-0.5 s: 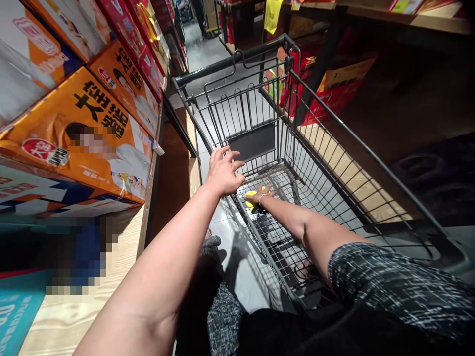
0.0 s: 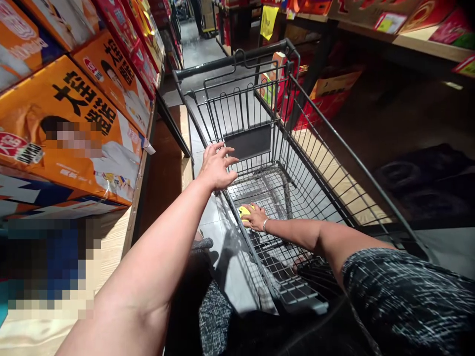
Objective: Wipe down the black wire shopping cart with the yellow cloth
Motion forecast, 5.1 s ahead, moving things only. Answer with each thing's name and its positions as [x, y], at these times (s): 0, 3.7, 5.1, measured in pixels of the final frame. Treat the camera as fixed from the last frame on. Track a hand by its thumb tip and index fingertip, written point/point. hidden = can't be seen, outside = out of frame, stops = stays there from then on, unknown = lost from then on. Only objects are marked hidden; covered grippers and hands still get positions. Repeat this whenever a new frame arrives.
black wire shopping cart: [273, 180] [255, 181] [245, 176]
yellow cloth: [246, 212] [330, 260] [240, 273]
left hand: [231, 173]/[239, 163] [226, 205]/[234, 189] [193, 198]/[186, 171]
right hand: [243, 226]/[241, 222] [296, 232]/[293, 225] [242, 283]/[233, 273]

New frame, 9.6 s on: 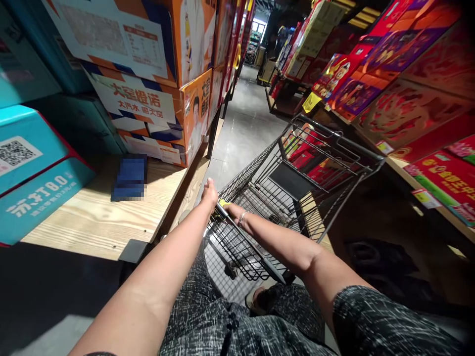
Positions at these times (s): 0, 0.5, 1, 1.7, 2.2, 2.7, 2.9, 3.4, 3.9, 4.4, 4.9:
black wire shopping cart: [285, 198] [287, 201] [294, 209] [308, 206] [306, 198] [305, 199] [316, 207] [344, 226] [349, 238] stops
yellow cloth: [232, 204] [237, 215] [248, 244] [324, 247] [369, 226] [341, 222] [350, 220] [306, 196] [311, 216] [315, 245] [291, 228]

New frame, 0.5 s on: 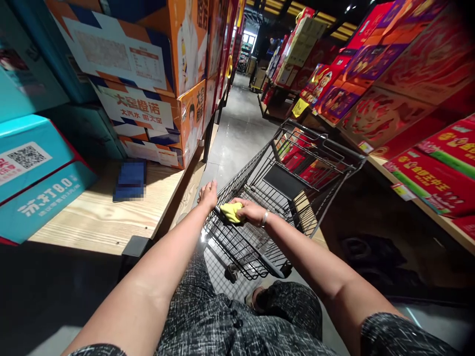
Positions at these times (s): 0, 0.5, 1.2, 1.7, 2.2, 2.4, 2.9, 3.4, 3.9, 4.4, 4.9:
black wire shopping cart: [278, 198] [285, 204] [297, 201] [294, 194] [293, 195] [303, 201] [324, 214] [326, 221] [326, 221] [322, 222] [325, 224]
yellow cloth: [232, 212] [243, 237] [313, 239] [353, 218] [328, 215] [336, 213] [293, 191] [295, 205] [296, 227] [278, 216] [259, 228]
left hand: [214, 180]/[212, 181] [236, 212]/[234, 211] [295, 274]/[273, 248] [294, 217]/[296, 194] [222, 167]/[220, 150] [227, 178]/[220, 167] [263, 205]/[264, 176] [279, 203]/[278, 199] [276, 199]/[285, 184] [240, 186]/[246, 175] [242, 184]/[244, 177]
right hand: [236, 219]/[229, 209] [244, 251]/[233, 248] [313, 249]/[314, 241] [354, 225]/[353, 218] [323, 223]/[337, 210] [332, 219]/[345, 206] [286, 203]/[302, 188] [327, 216]/[283, 189] [313, 239]/[280, 186] [267, 219]/[288, 199] [251, 234]/[257, 221]

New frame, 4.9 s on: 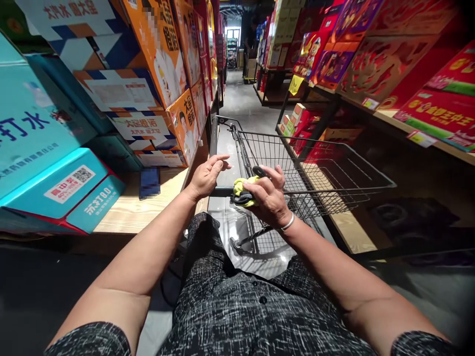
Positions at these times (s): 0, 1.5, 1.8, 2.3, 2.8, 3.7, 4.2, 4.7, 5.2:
black wire shopping cart: [289, 173] [299, 178] [300, 177] [296, 173] [295, 170] [286, 169] [280, 168] [283, 165] [284, 163]
yellow cloth: [245, 192] [247, 204] [237, 190] [255, 200] [276, 184] [292, 179] [272, 175] [268, 215] [260, 188]
left hand: [223, 161]/[229, 157] [223, 158]/[226, 158] [226, 158]/[227, 159] [242, 179]/[238, 175] [241, 177]/[229, 179] [245, 183]/[241, 180] [246, 179]/[249, 176] [244, 179]/[246, 178] [260, 176]/[252, 177]
right hand: [241, 199]/[240, 186] [239, 214]/[235, 214] [231, 204]/[225, 202] [249, 208]/[245, 208] [281, 186]/[271, 180] [293, 184]/[287, 172] [275, 181]/[270, 166] [263, 216]/[259, 216] [258, 197]/[250, 194]

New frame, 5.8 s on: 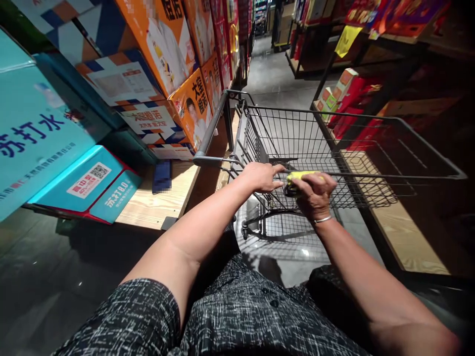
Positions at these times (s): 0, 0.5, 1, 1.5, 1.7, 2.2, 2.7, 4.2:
black wire shopping cart: [308, 163] [299, 157] [287, 154] [295, 157] [297, 157] [298, 160] [296, 156] [294, 154]
yellow cloth: [297, 182] [294, 197] [320, 176] [307, 208] [316, 201] [316, 176] [402, 180] [357, 190]
left hand: [284, 183]/[283, 169] [283, 180]/[279, 169] [276, 177]/[277, 166] [277, 184]/[278, 173] [277, 185]/[279, 173] [275, 181]/[276, 168] [275, 178]/[276, 162] [310, 178]/[320, 173]
right hand: [297, 188]/[289, 181] [297, 206]/[291, 197] [315, 185]/[311, 175] [310, 216]/[303, 207] [322, 207]/[315, 197] [327, 183]/[323, 168] [405, 188]/[402, 175] [357, 200]/[352, 187]

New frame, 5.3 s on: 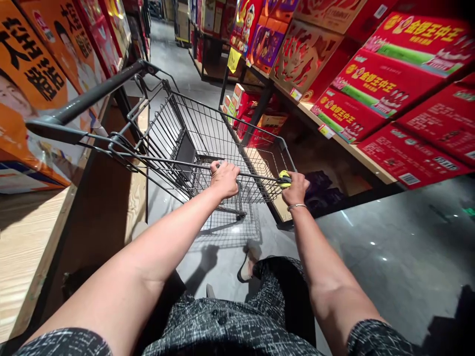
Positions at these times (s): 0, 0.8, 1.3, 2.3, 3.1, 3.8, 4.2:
black wire shopping cart: [204, 158] [213, 161] [214, 160] [218, 157] [211, 160] [222, 153] [228, 159]
yellow cloth: [285, 179] [240, 206] [264, 197] [267, 205] [278, 181] [259, 202] [257, 213]
left hand: [233, 182]/[238, 177] [233, 184]/[236, 178] [232, 184]/[236, 179] [233, 182]/[236, 177] [233, 180]/[234, 176] [232, 196]/[236, 171] [246, 205]/[252, 189]
right hand: [286, 185]/[284, 173] [244, 212]/[239, 204] [270, 202]/[267, 192] [264, 205]/[268, 200] [278, 187]/[278, 180] [267, 209]/[264, 196] [258, 219]/[250, 210]

